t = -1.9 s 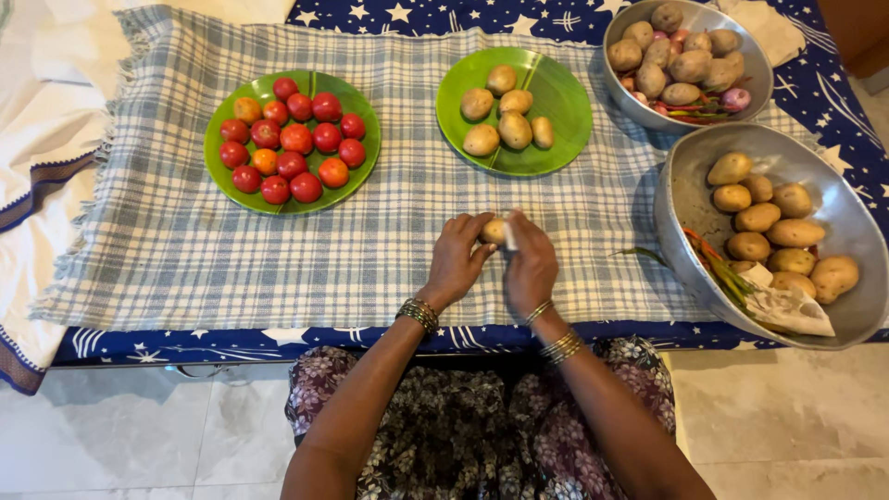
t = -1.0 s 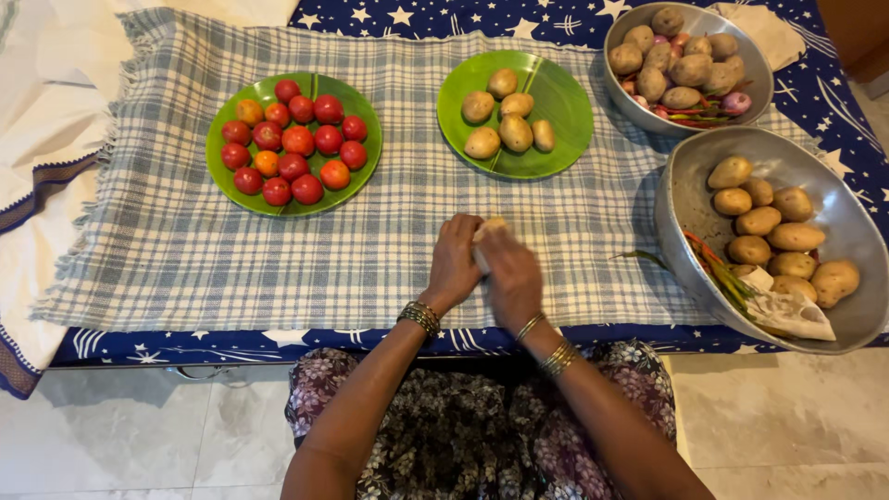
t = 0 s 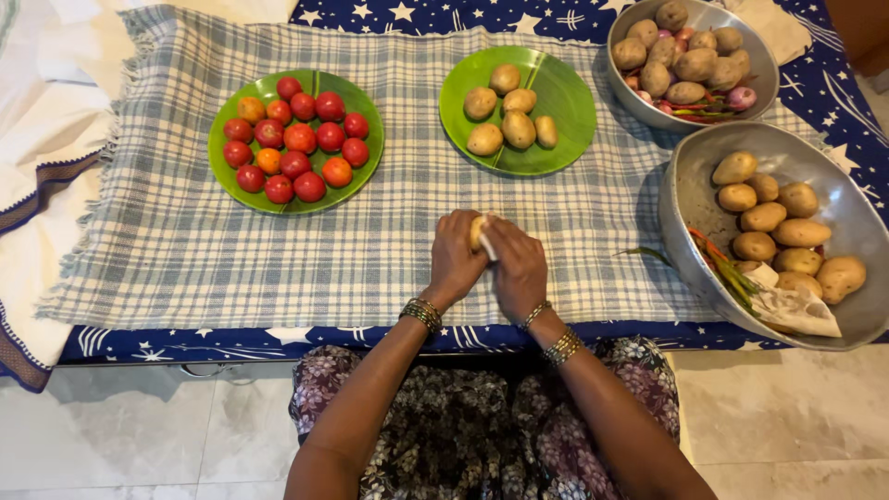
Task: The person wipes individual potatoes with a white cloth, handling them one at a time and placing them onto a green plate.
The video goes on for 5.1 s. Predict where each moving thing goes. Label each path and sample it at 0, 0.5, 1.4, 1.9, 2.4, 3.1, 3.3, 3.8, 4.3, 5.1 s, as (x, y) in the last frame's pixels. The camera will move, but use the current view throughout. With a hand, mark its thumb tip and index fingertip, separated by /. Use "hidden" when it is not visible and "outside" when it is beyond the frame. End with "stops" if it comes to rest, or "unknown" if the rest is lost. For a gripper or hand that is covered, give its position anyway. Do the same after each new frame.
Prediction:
small yellow potato: (479, 231) (482, 225) (482, 238) (486, 236) (490, 234) (489, 236) (494, 241) (508, 256) (505, 251) (501, 248)
small white wiping cloth: (488, 244) (479, 244) (492, 242) (484, 242) (507, 235) (504, 239) (487, 248) (535, 229) (519, 246) (523, 250)
left hand: (491, 243)/(480, 222) (486, 232)/(482, 218) (489, 248)/(490, 212) (488, 237)/(494, 211) (500, 251)/(494, 216) (497, 252)/(493, 218) (488, 245)/(494, 220) (518, 275)/(517, 235) (518, 273)/(497, 230) (515, 270)/(495, 224)
right hand: (498, 251)/(485, 224) (487, 262)/(476, 235) (502, 246)/(489, 219) (486, 261)/(474, 234) (513, 242)/(506, 213) (512, 246)/(504, 215) (495, 259)/(481, 232) (544, 237)/(533, 208) (530, 253)/(516, 231) (534, 260)/(516, 233)

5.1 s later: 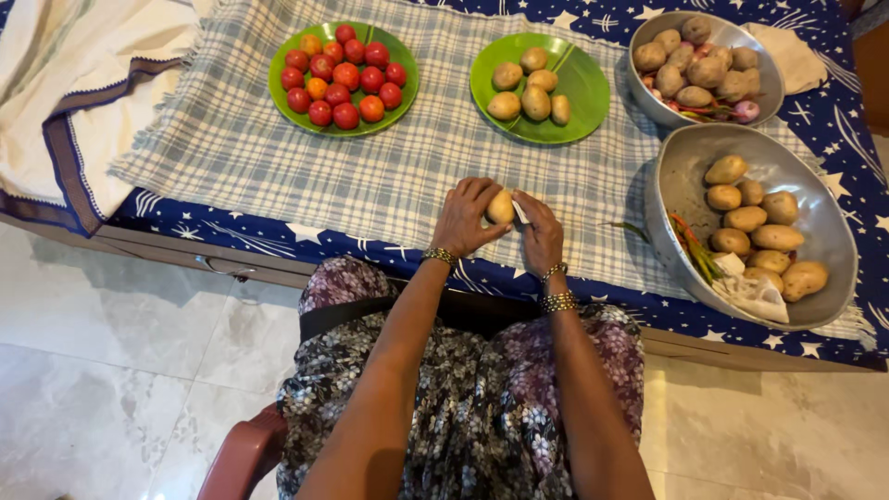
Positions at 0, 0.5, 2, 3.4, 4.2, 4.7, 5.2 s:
small white wiping cloth: (520, 211) (498, 209) (516, 205) (513, 208) (510, 205) (516, 207) (500, 208)
right hand: (529, 223)/(515, 193) (500, 228)/(492, 214) (522, 221)/(516, 192) (522, 220)/(511, 199) (521, 219)/(511, 195) (524, 219)/(519, 195) (514, 224)/(505, 202)

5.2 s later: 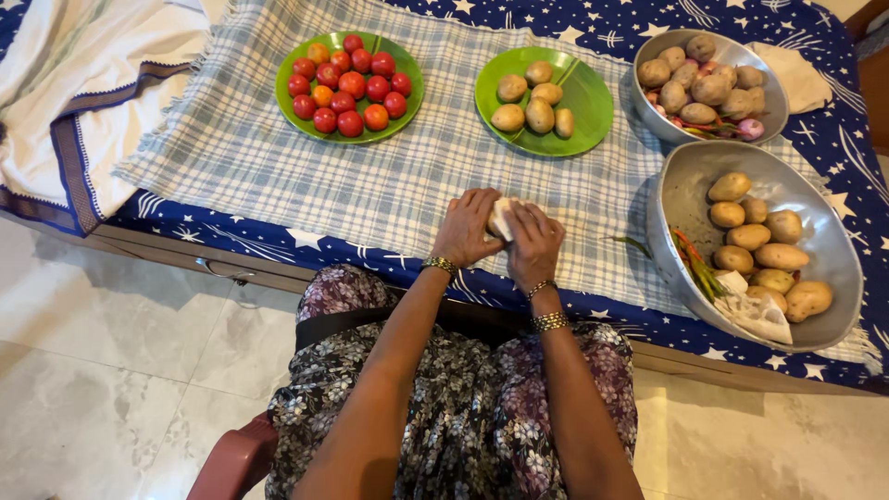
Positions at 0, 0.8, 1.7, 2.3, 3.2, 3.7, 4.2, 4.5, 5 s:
left hand: (507, 240)/(496, 193) (500, 225)/(492, 198) (497, 213)/(496, 192) (501, 231)/(495, 195) (494, 227)/(497, 190) (498, 229)/(498, 186) (490, 225)/(490, 184) (489, 226)/(493, 192) (497, 228)/(488, 188)

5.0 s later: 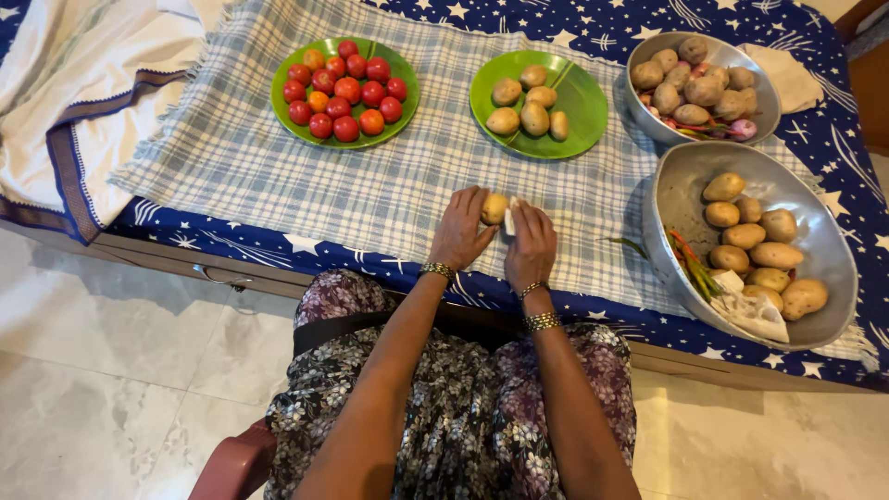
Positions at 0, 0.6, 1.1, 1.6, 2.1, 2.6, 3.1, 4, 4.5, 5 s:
right hand: (521, 232)/(516, 204) (509, 226)/(503, 207) (521, 232)/(512, 202) (518, 229)/(514, 201) (515, 235)/(514, 207) (513, 235)/(509, 208) (513, 233)/(512, 206) (503, 235)/(495, 213) (500, 229)/(500, 209) (506, 228)/(502, 207)

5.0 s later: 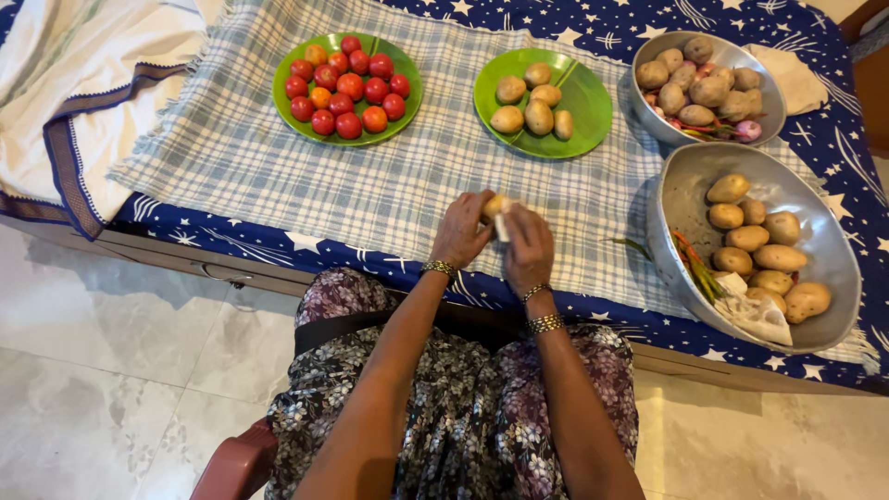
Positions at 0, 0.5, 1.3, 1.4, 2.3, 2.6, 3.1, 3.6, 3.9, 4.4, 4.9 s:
small yellow potato: (495, 206) (496, 208) (493, 208) (494, 206) (495, 206) (501, 214) (500, 219) stops
small white wiping cloth: (501, 225) (507, 223) (505, 223) (507, 223) (499, 223) (532, 220) (533, 214) (517, 216) (519, 213) (494, 221) (493, 222)
left hand: (491, 227)/(492, 194) (496, 228)/(494, 192) (489, 227)/(491, 191) (489, 227)/(492, 191) (488, 225)/(492, 193) (504, 232)/(502, 201) (506, 238)/(501, 205) (504, 240)/(497, 216) stops
right hand: (510, 230)/(506, 209) (515, 235)/(509, 209) (514, 234)/(508, 208) (516, 236)/(510, 210) (506, 235)/(499, 210) (539, 222)/(544, 204) (532, 231)/(533, 209) (520, 227)/(521, 207) (524, 228)/(525, 205) (507, 237)/(499, 216) (503, 238)/(492, 221)

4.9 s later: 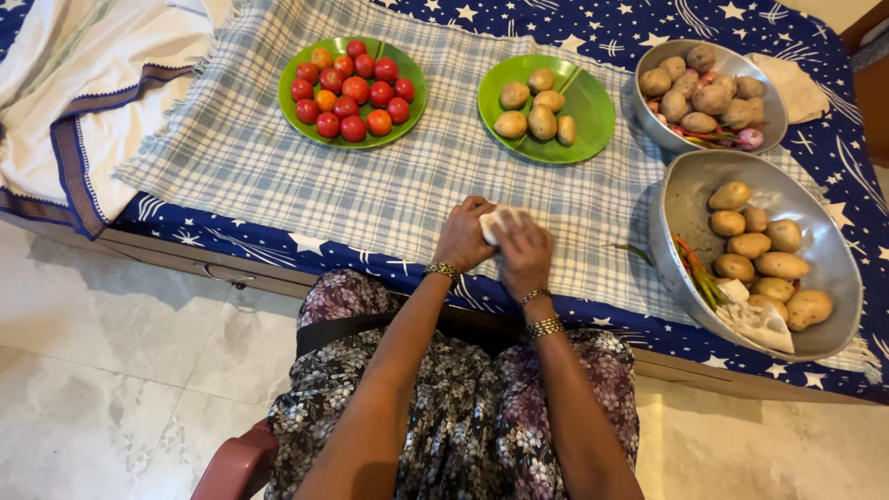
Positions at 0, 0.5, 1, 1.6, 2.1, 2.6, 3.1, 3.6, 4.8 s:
small white wiping cloth: (496, 224) (527, 216) (520, 217) (515, 218) (505, 223) (501, 225) (517, 221) stops
right hand: (506, 240)/(495, 223) (534, 236)/(532, 209) (526, 231)/(525, 207) (520, 239)/(515, 216) (501, 240)/(499, 222) (502, 243)/(495, 229) (521, 239)/(517, 219) (537, 238)/(530, 214) (533, 238)/(528, 209)

